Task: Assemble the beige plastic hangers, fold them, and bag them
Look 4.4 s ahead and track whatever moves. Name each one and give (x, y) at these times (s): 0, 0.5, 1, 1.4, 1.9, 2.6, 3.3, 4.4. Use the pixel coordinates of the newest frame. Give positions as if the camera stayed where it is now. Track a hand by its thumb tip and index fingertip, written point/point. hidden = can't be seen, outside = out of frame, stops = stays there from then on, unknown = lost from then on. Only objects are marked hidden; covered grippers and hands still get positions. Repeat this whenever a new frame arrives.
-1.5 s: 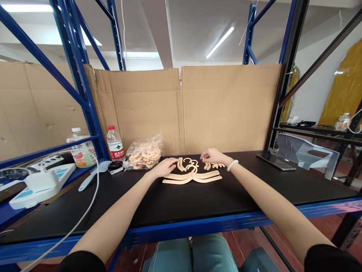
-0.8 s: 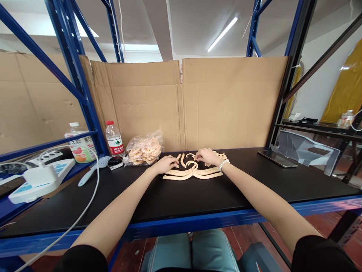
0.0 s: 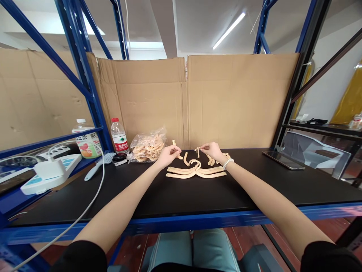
beige plastic hanger arm: (177, 150) (172, 146) (177, 150) (179, 151) (177, 155) (180, 156) (181, 157) (179, 150)
beige plastic hanger hook: (198, 150) (198, 142) (205, 140) (202, 142) (207, 145) (202, 148) (201, 148) (189, 148)
left hand: (181, 152)/(180, 152) (177, 148)/(168, 141) (183, 152)/(178, 146) (188, 155)/(183, 154) (190, 159)/(182, 157) (192, 160)/(185, 158) (194, 161)/(186, 160) (194, 159)/(191, 156)
right hand: (202, 150)/(199, 150) (204, 149)/(198, 151) (209, 148)/(201, 148) (202, 152)/(200, 151) (198, 155)/(201, 152) (197, 158)/(197, 156) (195, 157)/(197, 155) (200, 148)/(199, 147)

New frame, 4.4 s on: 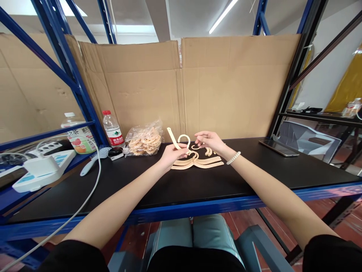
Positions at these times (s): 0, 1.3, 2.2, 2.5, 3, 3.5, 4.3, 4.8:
beige plastic hanger arm: (207, 151) (209, 149) (206, 133) (197, 131) (193, 135) (194, 136) (192, 139) (191, 135)
right hand: (197, 139)/(196, 138) (206, 140)/(205, 141) (205, 134)/(206, 134) (194, 144)/(194, 141) (189, 150)/(190, 148) stops

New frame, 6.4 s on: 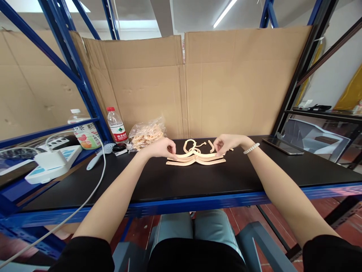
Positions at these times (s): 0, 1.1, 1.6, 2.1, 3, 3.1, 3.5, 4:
left hand: (177, 159)/(172, 156) (178, 166)/(173, 162) (178, 164)/(175, 159) (180, 164)/(182, 156) (179, 162)/(181, 158) (179, 159)/(181, 157) (172, 150)/(176, 153) (171, 148)/(175, 151)
right hand: (218, 158)/(221, 153) (220, 165)/(224, 156) (219, 163)/(224, 155) (216, 164)/(210, 151) (216, 163)/(210, 154) (215, 161)/(210, 152) (213, 144)/(214, 145) (214, 142)/(213, 144)

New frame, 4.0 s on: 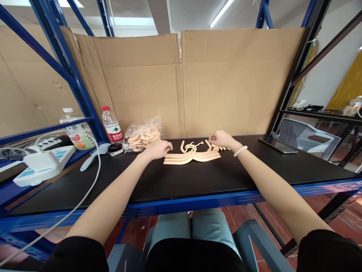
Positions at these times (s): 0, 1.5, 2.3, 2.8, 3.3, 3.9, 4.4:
beige plastic hanger arm: (182, 147) (178, 137) (171, 142) (175, 148) (176, 150) (176, 148) (174, 145)
beige plastic hanger hook: (197, 144) (201, 127) (200, 135) (197, 139) (198, 141) (199, 139) (201, 139)
left hand: (168, 148)/(172, 151) (180, 140)/(178, 136) (186, 151)/(181, 148) (187, 152)/(184, 151) (187, 154)/(185, 153) (187, 152)/(184, 151) (188, 151)/(183, 149)
right hand: (211, 142)/(210, 143) (202, 134)/(203, 135) (194, 148)/(194, 148) (193, 152)/(193, 151) (192, 156)/(193, 152) (193, 153)/(195, 150) (191, 150)/(195, 150)

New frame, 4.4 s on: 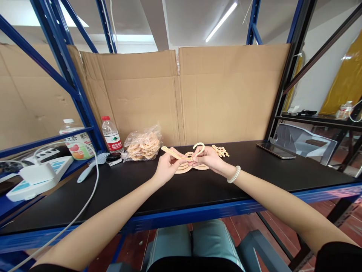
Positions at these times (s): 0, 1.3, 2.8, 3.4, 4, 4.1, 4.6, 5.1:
beige plastic hanger arm: (174, 154) (170, 153) (168, 153) (168, 154) (167, 158) (167, 158) (168, 152) (161, 148)
beige plastic hanger hook: (200, 147) (185, 148) (179, 148) (180, 152) (180, 159) (180, 159) (178, 150) (175, 142)
beige plastic hanger arm: hidden (208, 152) (192, 143) (194, 142) (194, 146) (193, 147) (192, 143) (193, 155)
left hand: (187, 160)/(182, 158) (189, 161)/(187, 160) (186, 159)/(184, 159) (188, 163)/(185, 161) (189, 166)/(186, 163) (188, 166)/(185, 163) (188, 160)/(184, 158) (179, 151)/(175, 153)
right hand: (191, 159)/(195, 159) (212, 152)/(208, 154) (190, 159)/(189, 154) (189, 159)/(188, 155) (189, 163)/(188, 159) (188, 163)/(188, 159) (186, 160)/(189, 159) (200, 154)/(202, 152)

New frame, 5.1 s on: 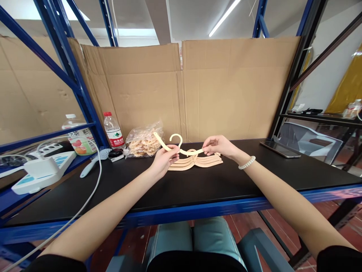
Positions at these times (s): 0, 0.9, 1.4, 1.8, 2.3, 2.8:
beige plastic hanger arm: (163, 144) (182, 163) (183, 160) (183, 158) stops
beige plastic hanger hook: (178, 138) (194, 149) (193, 151) (193, 149) stops
beige plastic hanger arm: (196, 152) (208, 161) (207, 157) (206, 156) (205, 153) (207, 154)
left hand: (181, 148)/(177, 149) (176, 168)/(173, 164) (177, 174)/(174, 172) (176, 169)/(173, 169) (176, 163)/(174, 164) (176, 162)/(176, 160)
right hand: (203, 151)/(204, 149) (217, 163)/(218, 162) (219, 167)/(220, 167) (219, 164)/(220, 164) (218, 160)/(218, 159) (225, 139)/(224, 140)

